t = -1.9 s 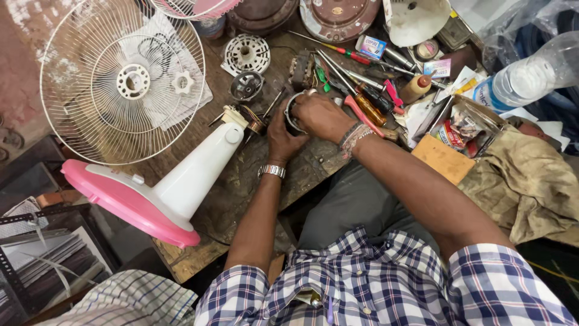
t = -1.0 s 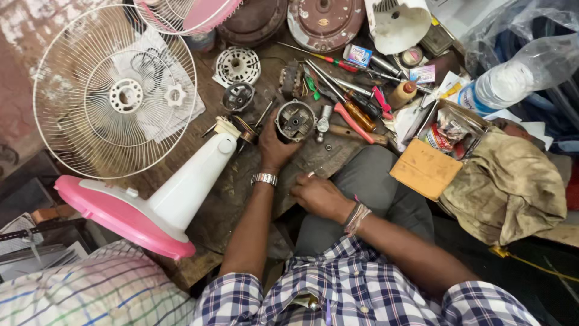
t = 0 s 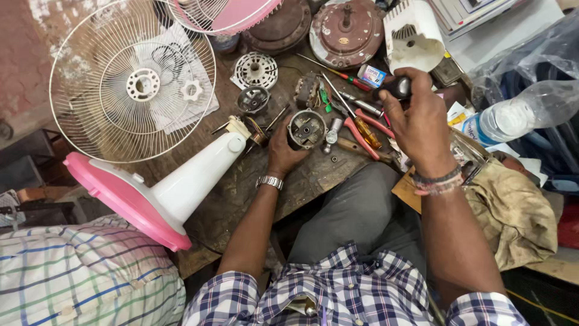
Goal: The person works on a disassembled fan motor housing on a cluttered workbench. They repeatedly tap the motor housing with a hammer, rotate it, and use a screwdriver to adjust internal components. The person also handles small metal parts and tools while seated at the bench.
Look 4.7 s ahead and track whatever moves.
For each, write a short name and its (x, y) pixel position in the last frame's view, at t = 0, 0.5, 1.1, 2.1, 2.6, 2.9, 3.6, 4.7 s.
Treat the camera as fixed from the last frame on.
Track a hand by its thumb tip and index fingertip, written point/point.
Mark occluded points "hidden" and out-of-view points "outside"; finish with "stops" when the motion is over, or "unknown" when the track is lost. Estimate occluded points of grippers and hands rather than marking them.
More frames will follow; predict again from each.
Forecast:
black-handled screwdriver: (394, 89) (355, 109) (341, 115) (334, 115) (330, 119) (329, 118) hidden hidden
right hand: (382, 96)/(398, 75) (344, 125)/(355, 88) (329, 123)/(355, 85) (322, 126)/(349, 89) (316, 125)/(345, 93) (317, 133)/(338, 108) (304, 131)/(306, 99) (304, 126)/(312, 98)

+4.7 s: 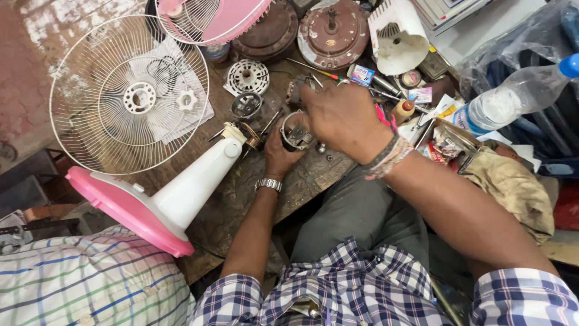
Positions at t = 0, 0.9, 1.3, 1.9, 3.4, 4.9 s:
black-handled screwdriver: hidden hidden (419, 51) (355, 123) (353, 123) hidden
right hand: (295, 126)/(302, 98) (332, 118)/(322, 96) (402, 56)/(420, 25) (362, 137)/(364, 126) (320, 150)/(324, 148) (363, 77)/(331, 79)

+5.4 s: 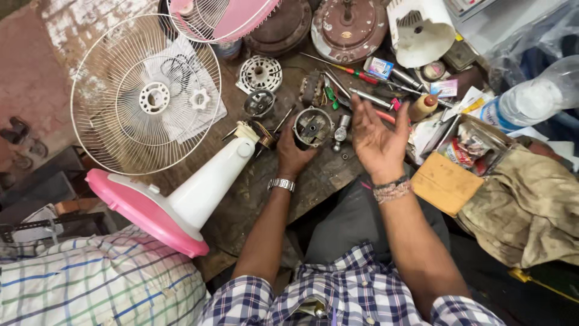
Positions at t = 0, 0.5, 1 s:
right hand: (412, 102)/(363, 97) (373, 96)/(318, 99) (313, 141)/(301, 127)

